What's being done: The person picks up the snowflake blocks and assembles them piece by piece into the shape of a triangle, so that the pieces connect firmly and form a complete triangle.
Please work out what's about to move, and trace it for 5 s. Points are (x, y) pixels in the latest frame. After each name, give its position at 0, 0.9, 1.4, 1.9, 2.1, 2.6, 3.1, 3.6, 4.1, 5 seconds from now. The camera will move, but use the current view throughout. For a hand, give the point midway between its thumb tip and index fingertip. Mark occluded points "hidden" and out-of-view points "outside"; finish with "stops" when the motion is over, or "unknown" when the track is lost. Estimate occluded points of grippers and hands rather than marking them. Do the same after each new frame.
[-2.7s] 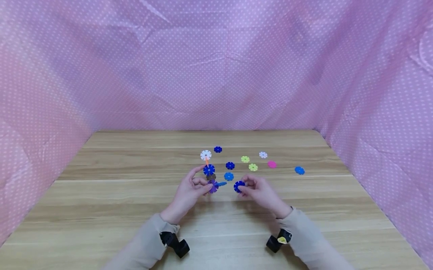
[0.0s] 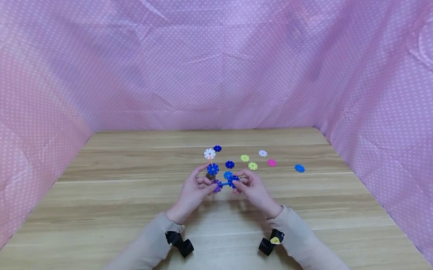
multicolored snowflake block assembly: (212, 170) (212, 170) (211, 172) (206, 170) (202, 168) stops
dark blue snowflake block: (233, 181) (232, 183) (231, 186) (225, 183) stops
blue snowflake block: (300, 168) (300, 168) (300, 168) (300, 168) (300, 168) (299, 169) (299, 169) (295, 170) (294, 172) (256, 177)
left hand: (211, 176) (211, 176) (210, 177) (203, 176) (200, 174) stops
right hand: (232, 182) (230, 184) (231, 184) (254, 174) (263, 170) (288, 161) (298, 164) (294, 170) (291, 174) (255, 180)

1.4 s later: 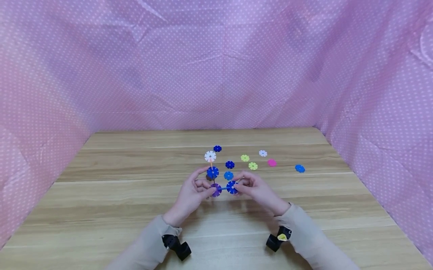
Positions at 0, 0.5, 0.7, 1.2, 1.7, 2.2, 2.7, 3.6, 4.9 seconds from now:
multicolored snowflake block assembly: (212, 173) (207, 172) (203, 170) (202, 172) (201, 172) (202, 172) (202, 172) (203, 173) (209, 174)
dark blue snowflake block: (232, 187) (226, 185) (223, 182) (222, 183) (222, 184) (222, 184) (223, 183) (224, 183) (230, 185)
blue snowflake block: (300, 168) (300, 168) (300, 168) (300, 169) (300, 170) (296, 170) (295, 172) (258, 178) (240, 181)
left hand: (211, 179) (204, 177) (201, 176) (199, 178) (199, 179) (199, 178) (200, 178) (201, 178) (207, 179)
right hand: (232, 186) (255, 175) (264, 171) (289, 161) (299, 164) (294, 171) (292, 174) (256, 181) (238, 183)

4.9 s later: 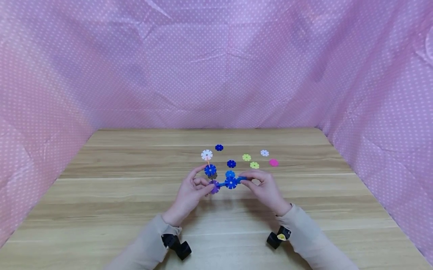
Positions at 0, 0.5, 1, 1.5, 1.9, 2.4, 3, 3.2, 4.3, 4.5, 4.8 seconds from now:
multicolored snowflake block assembly: (210, 171) (211, 172) (209, 172) (203, 170) (195, 169) (183, 165) (183, 165) (184, 165) (192, 170) stops
dark blue snowflake block: (231, 182) (231, 185) (229, 185) (223, 183) (213, 181) (202, 177) (202, 176) (203, 177) (211, 182) stops
blue snowflake block: (241, 178) (242, 183) (239, 183) (232, 182) (223, 180) (211, 175) (210, 174) (211, 175) (221, 181) stops
left hand: (208, 176) (209, 178) (206, 177) (200, 176) (191, 175) (180, 171) (179, 171) (180, 171) (189, 176) stops
right hand: (239, 181) (238, 185) (235, 186) (236, 184) (236, 176) (226, 175) (225, 179) (228, 183) (229, 179) stops

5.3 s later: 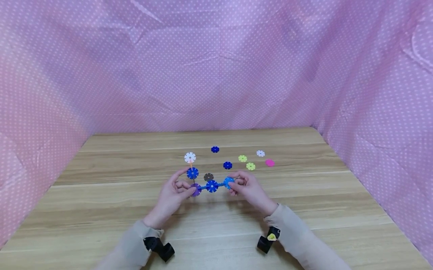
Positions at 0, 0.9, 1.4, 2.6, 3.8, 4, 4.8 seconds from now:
multicolored snowflake block assembly: (193, 174) (196, 176) (194, 171) (175, 167) (162, 163) (165, 164) (176, 166)
dark blue snowflake block: (212, 186) (213, 188) (212, 184) (191, 184) (181, 177) (183, 178) (192, 182)
blue snowflake block: (221, 184) (222, 188) (221, 184) (200, 184) (190, 176) (191, 177) (201, 181)
light blue snowflake block: (229, 183) (229, 187) (228, 184) (209, 184) (198, 176) (199, 177) (210, 181)
brown snowflake block: (208, 177) (208, 177) (208, 177) (208, 177) (211, 177) (212, 177) (224, 182)
left hand: (190, 180) (192, 182) (188, 176) (177, 175) (164, 170) (167, 170) (177, 173)
right hand: (227, 183) (227, 188) (226, 185) (214, 177) (205, 184) (207, 185) (219, 186)

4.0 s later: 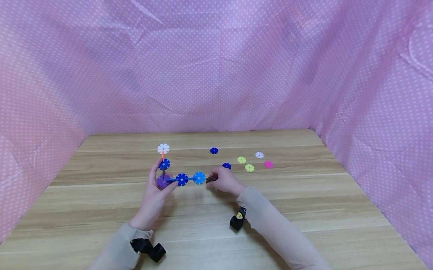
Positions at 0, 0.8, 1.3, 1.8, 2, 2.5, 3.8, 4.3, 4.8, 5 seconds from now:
multicolored snowflake block assembly: (164, 165) (175, 167) (180, 168) (184, 169) (185, 169) (185, 169) (200, 188) (207, 197) stops
dark blue snowflake block: (182, 179) (192, 183) (196, 184) (200, 185) (200, 185) (199, 185) (218, 197) (226, 208) stops
blue snowflake block: (191, 178) (200, 182) (205, 183) (208, 184) (208, 185) (207, 185) (226, 195) (234, 206) stops
light blue snowflake block: (199, 178) (209, 182) (214, 183) (216, 184) (217, 185) (216, 185) (235, 194) (242, 204) stops
brown snowflake block: (212, 178) (223, 184) (226, 183) (229, 183) (229, 183) (227, 185) (245, 189) (250, 201) stops
left hand: (166, 171) (176, 174) (181, 175) (186, 175) (186, 177) (187, 176) (188, 176) (200, 180) (203, 182) (203, 184)
right hand: (206, 186) (218, 188) (223, 187) (224, 186) (224, 186) (222, 187) (239, 193) (248, 205) (251, 194) (251, 175)

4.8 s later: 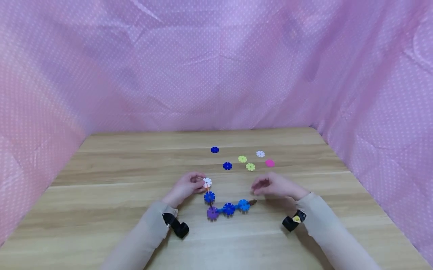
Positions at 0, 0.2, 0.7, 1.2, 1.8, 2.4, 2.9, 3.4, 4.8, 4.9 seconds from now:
multicolored snowflake block assembly: (210, 198) (210, 198) (211, 199) (210, 198) (209, 196) (214, 190) (215, 190) (216, 191) (212, 194) (211, 195)
dark blue snowflake block: (229, 209) (229, 210) (230, 210) (228, 211) (228, 210) (231, 200) (233, 199) (230, 196) (228, 204) (228, 204)
blue snowflake block: (236, 207) (237, 207) (238, 207) (236, 209) (235, 208) (238, 198) (239, 199) hidden (237, 204) (236, 204)
yellow-green snowflake block: (250, 167) (250, 167) (249, 166) (247, 169) (233, 168) (222, 172) (223, 177) (224, 179) (220, 182) (220, 182)
left hand: (204, 182) (204, 183) (204, 183) (204, 183) (203, 181) (210, 175) (213, 178) (215, 182) (209, 184) (209, 184)
right hand: (252, 193) (252, 174) (248, 166) (246, 172) (232, 169) (221, 171) (222, 177) (222, 180) (254, 160) (258, 159)

